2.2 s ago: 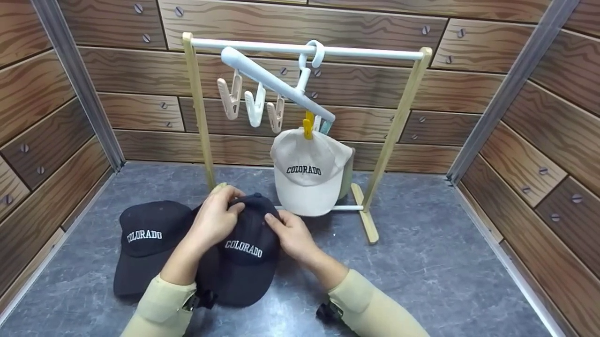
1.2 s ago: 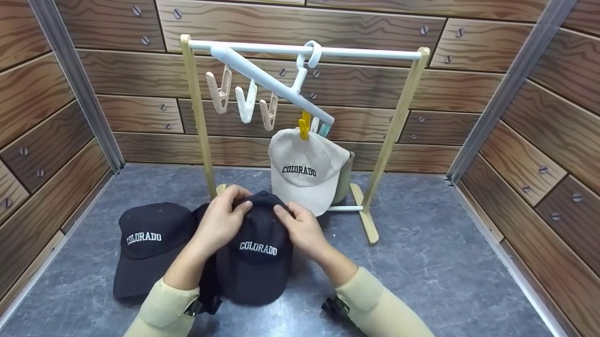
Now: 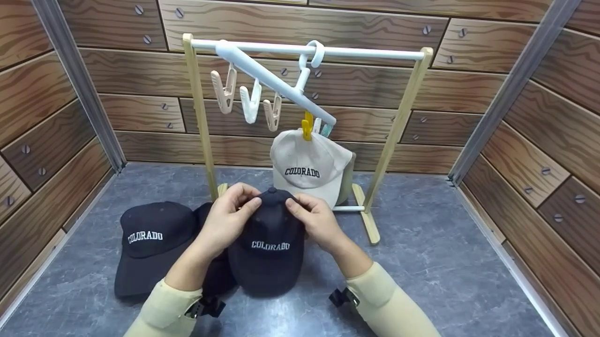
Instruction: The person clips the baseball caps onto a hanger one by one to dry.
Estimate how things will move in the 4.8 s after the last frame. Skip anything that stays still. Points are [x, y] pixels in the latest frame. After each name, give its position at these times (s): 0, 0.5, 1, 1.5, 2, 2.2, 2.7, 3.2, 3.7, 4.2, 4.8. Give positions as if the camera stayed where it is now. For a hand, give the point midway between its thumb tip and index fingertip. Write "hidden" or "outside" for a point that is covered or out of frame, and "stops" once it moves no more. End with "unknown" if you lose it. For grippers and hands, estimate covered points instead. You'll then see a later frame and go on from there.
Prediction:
dark COLORADO baseball cap: [268, 242] [277, 241] [283, 237] [286, 237] [284, 233] [285, 233] [285, 224] [281, 215] [280, 206] [277, 199] [276, 190]
left hand: [272, 203] [274, 202] [276, 201] [284, 208] [285, 203] [285, 200] [284, 193] [281, 184] [280, 175] [278, 166] [275, 156]
right hand: [294, 210] [300, 206] [302, 208] [304, 207] [304, 205] [305, 203] [303, 195] [301, 186] [301, 178] [298, 171] [296, 161]

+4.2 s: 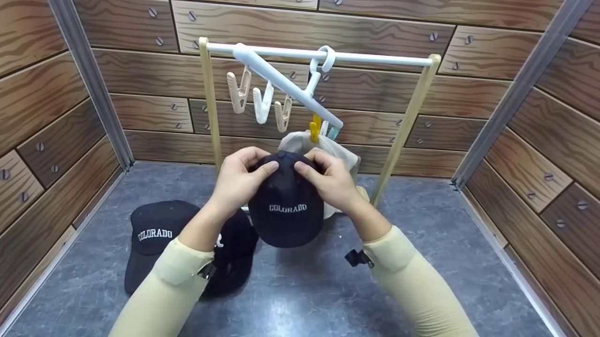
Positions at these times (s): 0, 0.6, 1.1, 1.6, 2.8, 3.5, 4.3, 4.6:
dark COLORADO baseball cap: [286, 199] [285, 191] [283, 186] [281, 185] stops
left hand: [287, 168] [285, 157] [284, 152] [282, 151] stops
right hand: [307, 172] [305, 163] [304, 158] [302, 155] [290, 131] [287, 121] [293, 122] [296, 122]

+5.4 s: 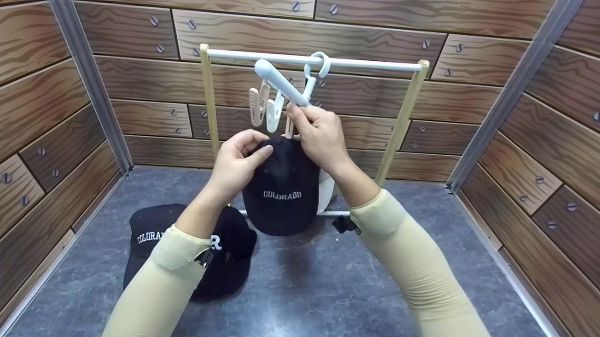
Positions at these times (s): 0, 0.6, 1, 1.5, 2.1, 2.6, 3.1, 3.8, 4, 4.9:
dark COLORADO baseball cap: [281, 187] [293, 188] [295, 186] [301, 187] [300, 187] [297, 186] [299, 186] [305, 182] stops
white hanger with clips: [296, 97] [303, 99] [305, 100] [308, 102] [309, 103] [308, 103] [308, 108] [302, 105] stops
left hand: [284, 153] [291, 149] [292, 149] [295, 147] [297, 147] [298, 148] [299, 152] [290, 155] [286, 159] [278, 174]
right hand: [298, 123] [305, 126] [306, 126] [308, 125] [309, 126] [311, 125] [313, 133] [320, 144] [322, 149] [340, 168]

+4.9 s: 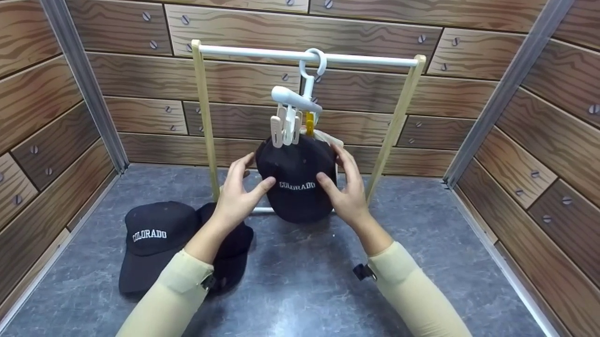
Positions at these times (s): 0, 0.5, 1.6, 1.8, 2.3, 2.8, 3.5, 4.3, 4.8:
dark COLORADO baseball cap: [297, 178] [288, 169] stops
left hand: [274, 171] [269, 187] [252, 202] [245, 203] [234, 207] [228, 206] [230, 207] stops
right hand: [336, 164] [339, 181] [325, 208] [319, 213] [301, 221] [282, 228] [260, 228] [252, 223] [248, 226]

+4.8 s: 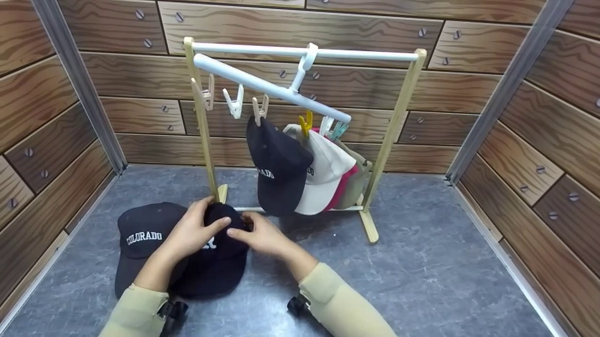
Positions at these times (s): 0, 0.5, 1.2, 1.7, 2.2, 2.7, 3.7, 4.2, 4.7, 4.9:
navy baseball cap with white R: [212, 253] [210, 253] [211, 256] [212, 257] [219, 251] [224, 249] [229, 249] stops

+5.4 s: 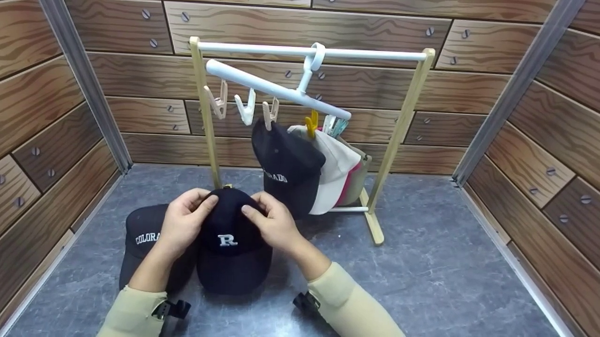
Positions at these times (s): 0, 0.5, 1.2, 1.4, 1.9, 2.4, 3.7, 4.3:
navy baseball cap with white R: [232, 242] [235, 235] [237, 219] [237, 214] [237, 202] [238, 193] [236, 177] [237, 175]
left hand: [230, 204] [230, 197] [232, 178] [233, 172] [234, 159] [235, 149] [234, 133] [233, 132]
right hand: [255, 212] [256, 205] [258, 189] [259, 186] [259, 174] [259, 166] [255, 148] [254, 145]

